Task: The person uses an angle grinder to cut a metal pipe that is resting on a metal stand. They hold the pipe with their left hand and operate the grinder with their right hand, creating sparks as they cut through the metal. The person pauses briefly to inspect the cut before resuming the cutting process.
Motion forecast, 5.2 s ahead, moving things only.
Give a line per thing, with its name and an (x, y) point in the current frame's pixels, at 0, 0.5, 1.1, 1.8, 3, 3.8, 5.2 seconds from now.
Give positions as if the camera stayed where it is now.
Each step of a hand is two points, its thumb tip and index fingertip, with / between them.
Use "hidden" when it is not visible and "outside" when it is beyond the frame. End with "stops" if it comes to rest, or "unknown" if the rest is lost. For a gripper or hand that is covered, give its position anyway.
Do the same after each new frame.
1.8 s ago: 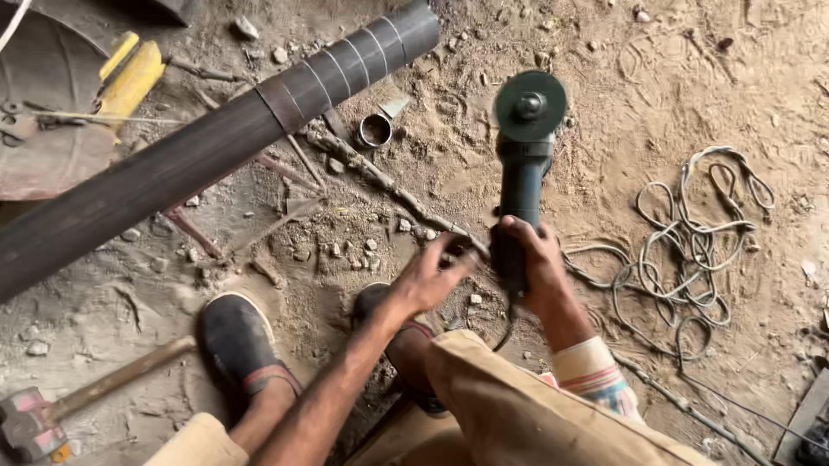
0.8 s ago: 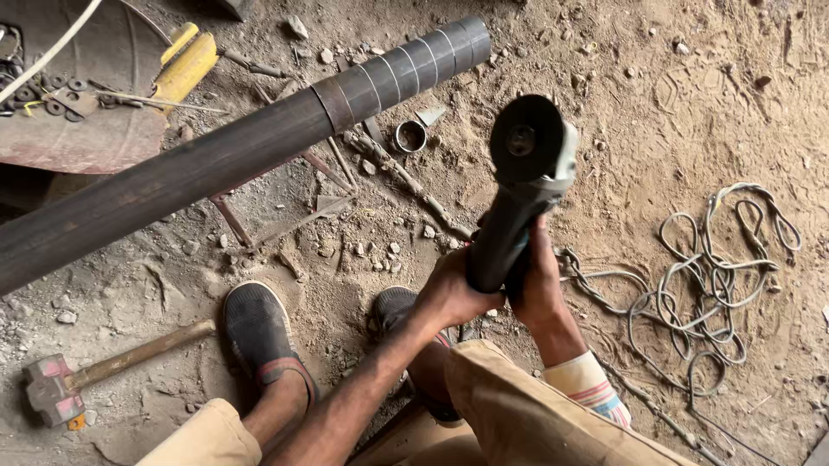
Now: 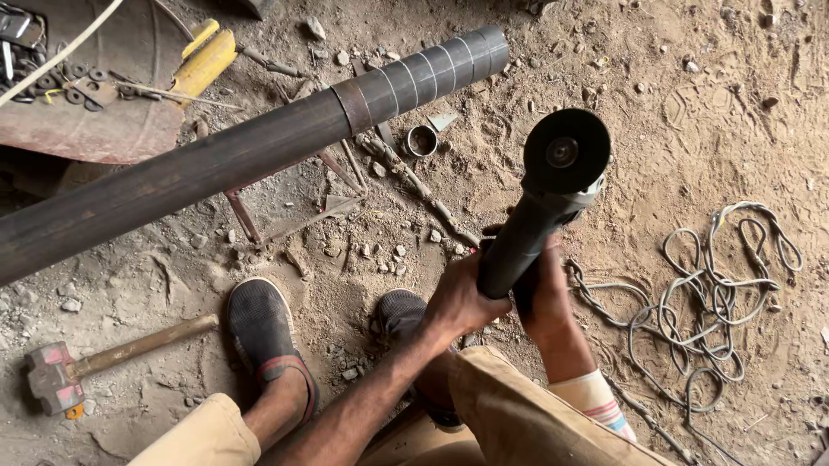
blue and grey angle grinder: (544, 207) (597, 185) (547, 131) (539, 123) stops
long dark metal pipe with chalk marks: (259, 145) (259, 145) (263, 141) (266, 139) (267, 137) (267, 136) (266, 130)
left hand: (505, 298)/(500, 267) (447, 327)/(461, 262) (219, 211)/(168, 120) (216, 206)/(169, 126) (217, 203)/(183, 155) (222, 197)/(185, 156) (219, 190)/(183, 147)
right hand: (547, 240)/(511, 222) (528, 242)/(558, 213) (521, 197)/(552, 184) (520, 188)/(551, 177) (521, 181)/(557, 168) stops

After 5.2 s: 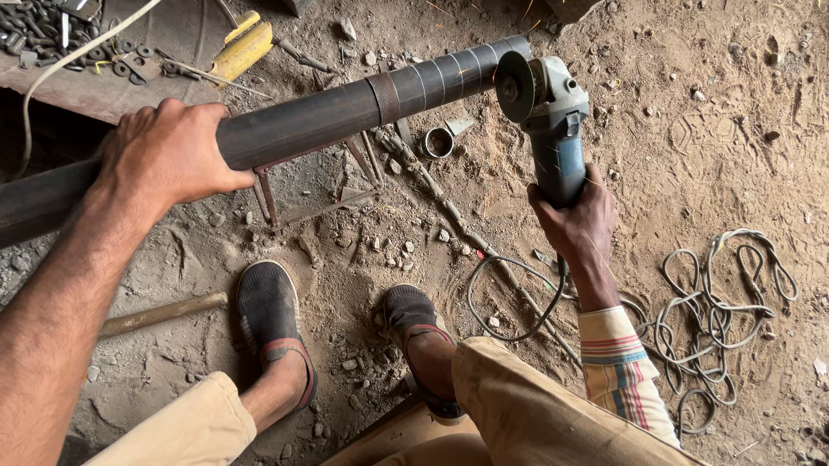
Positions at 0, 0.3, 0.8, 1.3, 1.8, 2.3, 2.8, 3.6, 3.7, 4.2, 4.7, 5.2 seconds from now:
left hand: (245, 178)/(214, 136) (241, 178)/(211, 134) (242, 175)/(210, 133) (238, 174)/(206, 129) (213, 188)/(189, 145) (211, 181)/(188, 141) (211, 178)/(188, 138) (209, 185)/(183, 138) (209, 185)/(183, 136) (210, 179)/(184, 130) (219, 182)/(202, 149) (205, 187)/(172, 144)
right hand: (534, 192)/(566, 178) (531, 192)/(565, 177) (533, 194)/(565, 178) (535, 192)/(568, 175) (534, 191)/(569, 174) (538, 188)/(571, 173) (538, 186)/(571, 169) (541, 185)/(577, 170) (540, 185)/(578, 166) (541, 186)/(575, 173) (532, 188)/(567, 169) (539, 186)/(576, 173)

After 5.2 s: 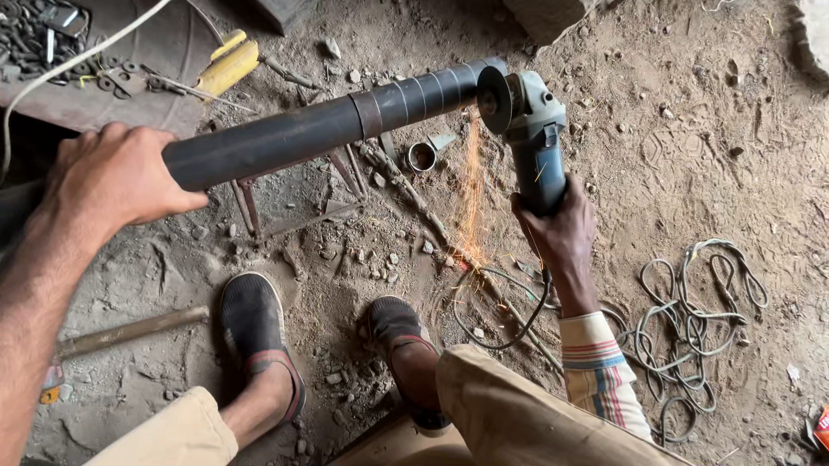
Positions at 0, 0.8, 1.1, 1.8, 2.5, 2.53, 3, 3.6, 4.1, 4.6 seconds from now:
left hand: (196, 204)/(165, 163) (197, 197)/(166, 159) (195, 197)/(166, 158) (184, 201)/(155, 157) (186, 199)/(160, 152) (186, 199)/(160, 151) (192, 198)/(161, 158) (185, 198)/(160, 146) stops

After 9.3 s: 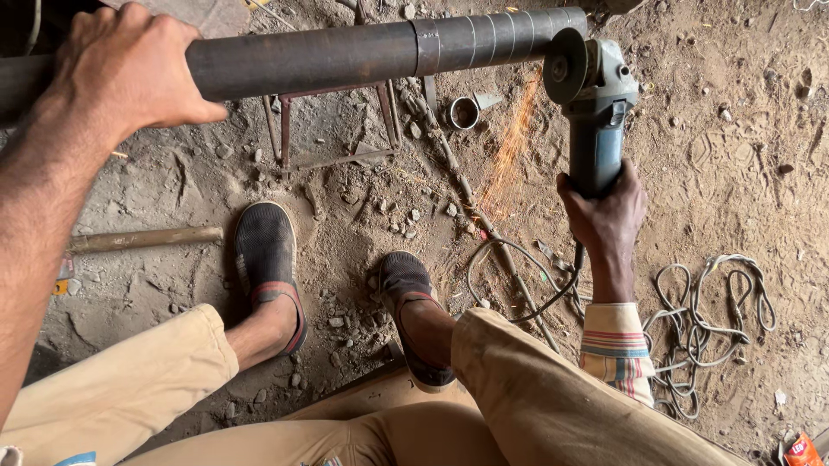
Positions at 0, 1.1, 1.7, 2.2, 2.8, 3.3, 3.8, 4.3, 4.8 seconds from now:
blue and grey angle grinder: (596, 118) (598, 111) (597, 114) (597, 113) (601, 106) (601, 106) (601, 103) stops

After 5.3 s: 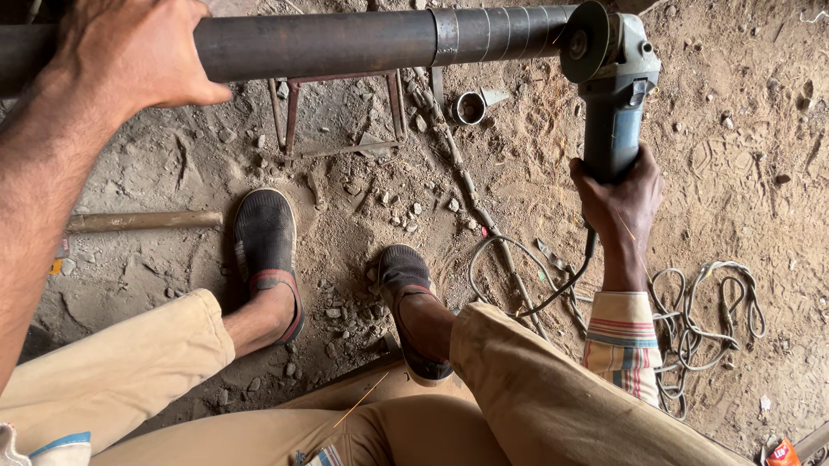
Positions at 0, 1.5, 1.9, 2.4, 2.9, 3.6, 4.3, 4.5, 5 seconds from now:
blue and grey angle grinder: (613, 95) (614, 89) (615, 87) (616, 85) (613, 89) (632, 134) (617, 102) (617, 96) (615, 94)
left hand: (213, 95)/(194, 33) (217, 94)/(195, 29) (218, 94)/(197, 29) (219, 93)/(193, 32) (218, 95)/(186, 38) (197, 90)/(181, 27) (206, 86)/(173, 44) (204, 87)/(173, 50) (205, 77)/(173, 49)
right hand: (577, 168)/(616, 156) (578, 166)/(618, 154) (579, 163)/(616, 151) (581, 159)/(619, 148) (579, 168)/(618, 153) (578, 189)/(606, 182) (573, 167)/(607, 161) stops

